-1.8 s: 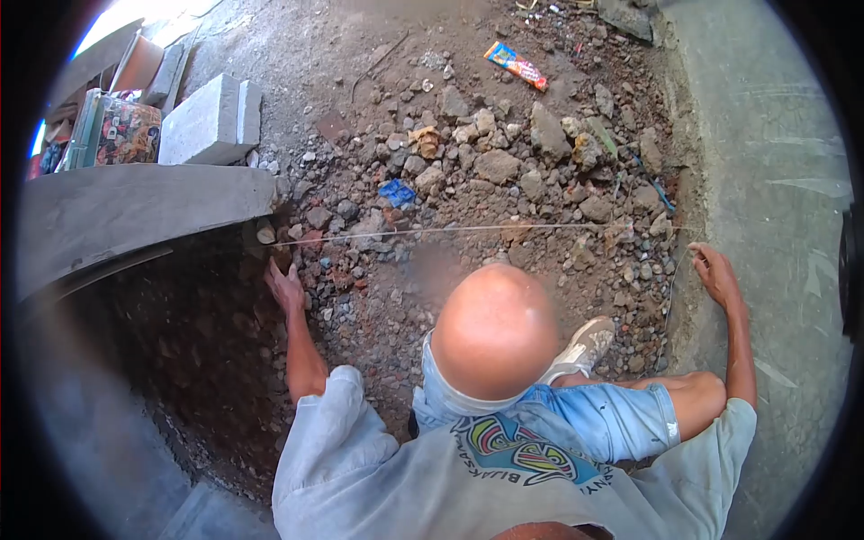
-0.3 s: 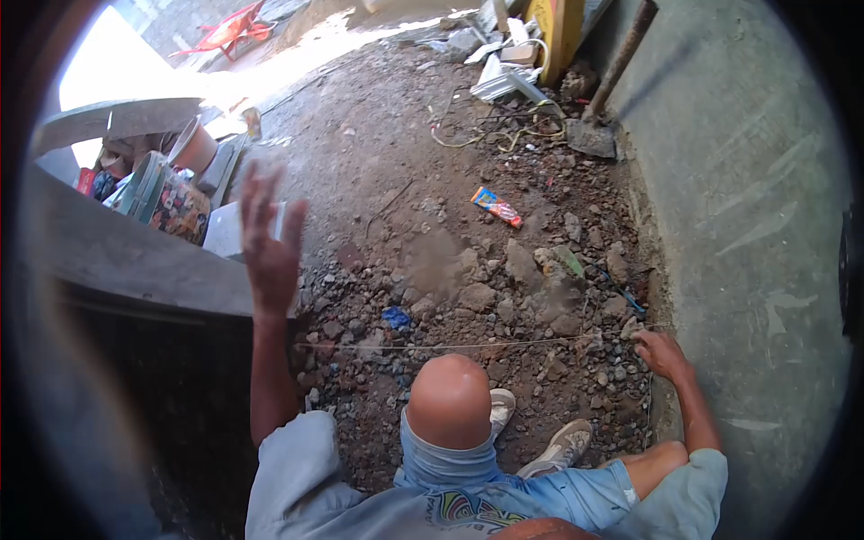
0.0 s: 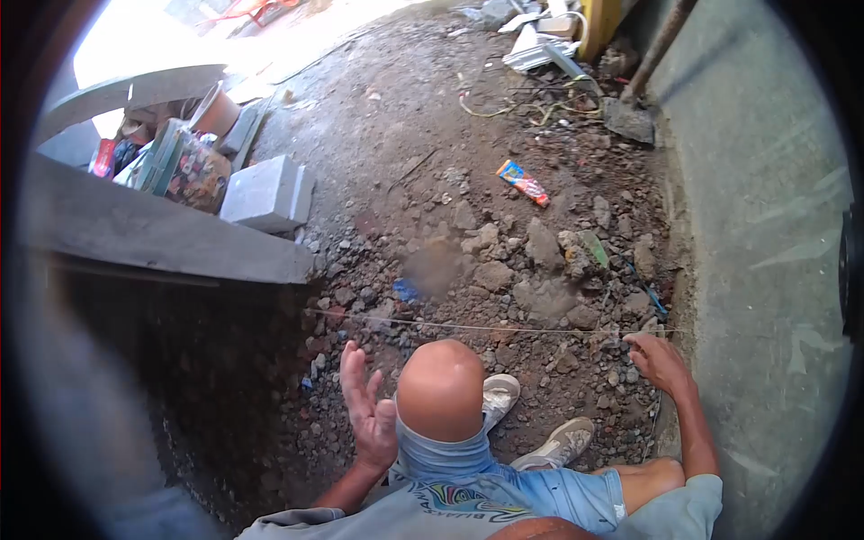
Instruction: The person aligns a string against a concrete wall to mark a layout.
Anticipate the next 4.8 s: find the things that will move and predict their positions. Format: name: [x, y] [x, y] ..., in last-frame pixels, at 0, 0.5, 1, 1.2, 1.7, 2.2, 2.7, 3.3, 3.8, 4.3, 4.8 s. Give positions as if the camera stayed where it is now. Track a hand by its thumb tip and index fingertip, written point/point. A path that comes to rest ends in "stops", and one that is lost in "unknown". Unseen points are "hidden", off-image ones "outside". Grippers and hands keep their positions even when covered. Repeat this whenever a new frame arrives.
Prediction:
left hand: [408, 410]/[365, 350] [419, 506]/[376, 462] unknown

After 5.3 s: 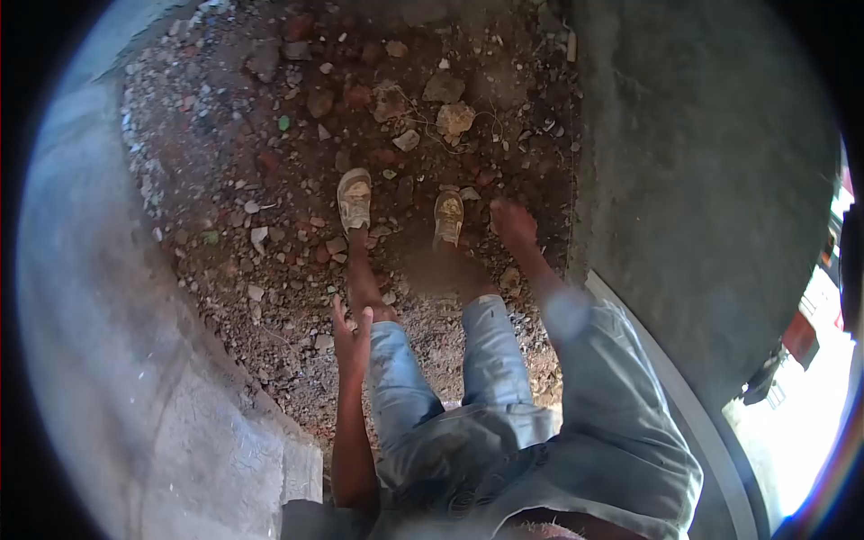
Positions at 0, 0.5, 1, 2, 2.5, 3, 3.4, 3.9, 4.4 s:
thin white string: [483, 132] [483, 132] [460, 120] [526, 253] [359, 470] [288, 483] outside [291, 422] [250, 414]
left hand: [369, 311]/[335, 298] [335, 241]/[326, 235] [331, 234]/[324, 229] [315, 449]/[337, 420] [84, 434]/[75, 401] unknown
right hand: [494, 214]/[497, 210] [446, 131]/[443, 119] [439, 133]/[439, 129] [549, 444]/[532, 434] [546, 511]/[544, 506] [461, 494]/[476, 498] outside [363, 525]/[366, 515] [310, 528]/[313, 522]

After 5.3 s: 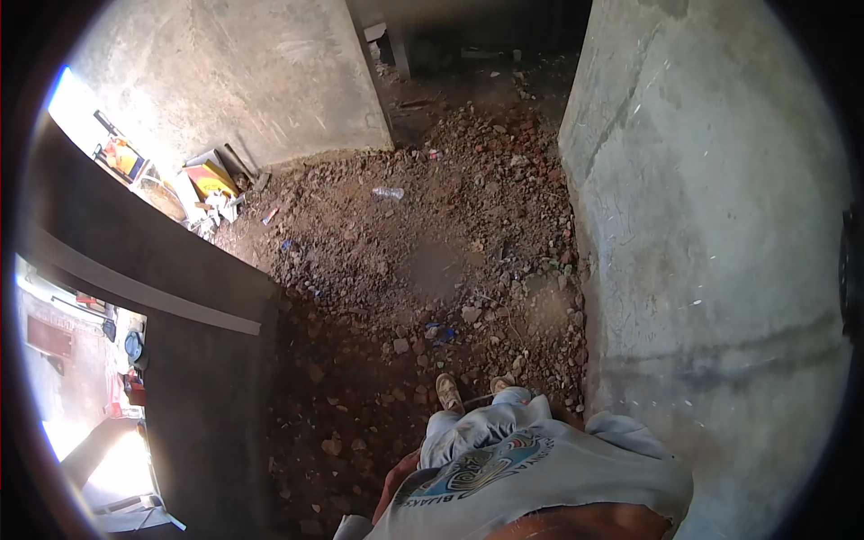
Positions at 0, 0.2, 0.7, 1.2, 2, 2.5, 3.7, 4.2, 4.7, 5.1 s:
thin white string: [470, 401] [461, 404] [461, 400] [456, 403] [441, 382] [496, 291] hidden hidden hidden hidden
left hand: [424, 440]/[429, 438] [410, 432]/[416, 430] [400, 428]/[405, 427] [392, 454]/[398, 449] [372, 408]/[373, 406] [433, 313]/[432, 317] [420, 63]/[420, 63] [414, 122]/[413, 128] [426, 64]/[425, 66] [412, 91]/[411, 96]
right hand: [544, 408]/[551, 412] [533, 409]/[539, 411] [516, 390]/[525, 387] [512, 417]/[523, 415] [516, 385]/[525, 389] [558, 300]/[564, 300] [523, 131]/[525, 137] [505, 95]/[505, 98] [508, 77]/[510, 80] [484, 72]/[486, 74]

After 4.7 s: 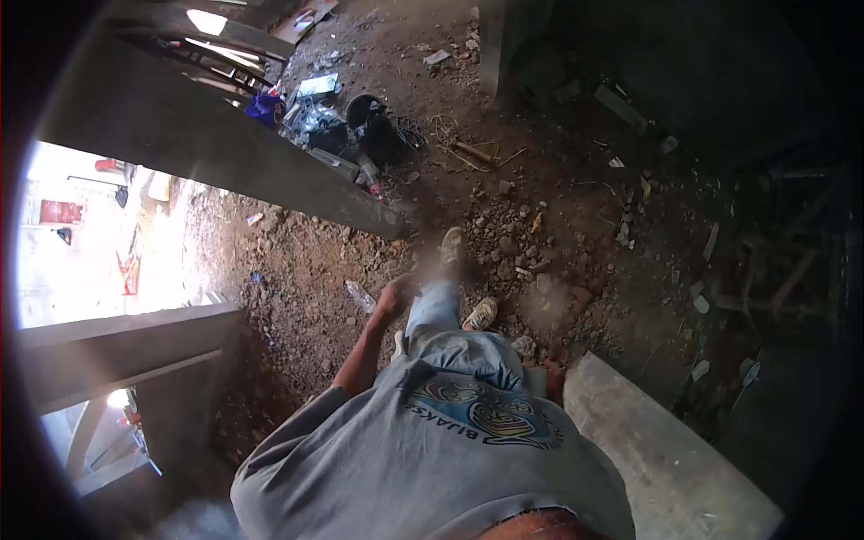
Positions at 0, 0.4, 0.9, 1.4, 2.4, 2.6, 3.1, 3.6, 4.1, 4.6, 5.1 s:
thin white string: hidden hidden [472, 165] [515, 162] [538, 188] [553, 187] [536, 171] [352, 66] hidden hidden hidden
left hand: [413, 289]/[417, 279] [395, 273]/[395, 272] [448, 180]/[460, 172] [432, 134]/[440, 128] [371, 210]/[367, 215] [370, 195]/[370, 201] [385, 178]/[384, 184] [312, 57]/[308, 63] [329, 125]/[328, 129] [394, 159]/[393, 147] [399, 204]/[401, 205]
right hand: [546, 359]/[550, 354] [527, 318]/[531, 316] [502, 192]/[513, 191] [576, 171]/[568, 174] [671, 167]/[673, 176] [683, 179]/[684, 188] [632, 168]/[632, 176] [399, 88]/[397, 77] [500, 238]/[502, 242] unknown

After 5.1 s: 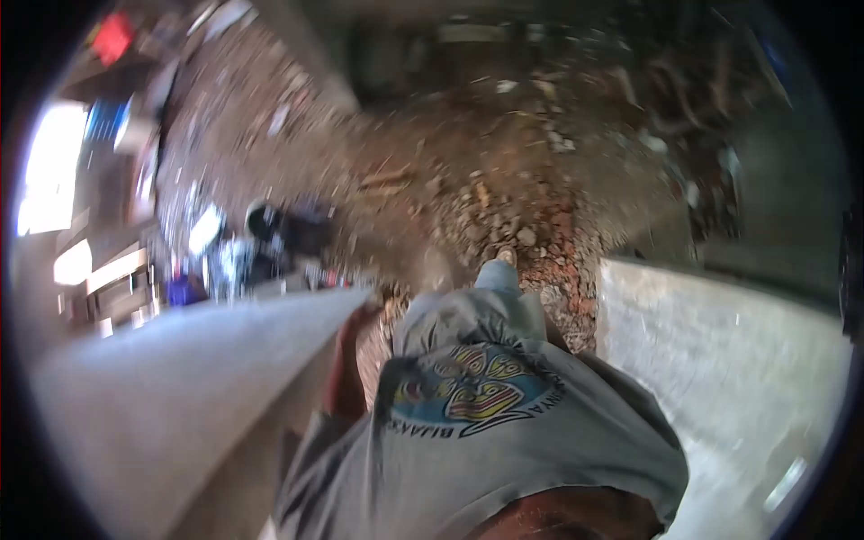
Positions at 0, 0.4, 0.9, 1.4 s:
left hand: [387, 310]/[384, 303] [409, 326]/[417, 324] [403, 330]/[402, 325] [385, 312]/[379, 307]

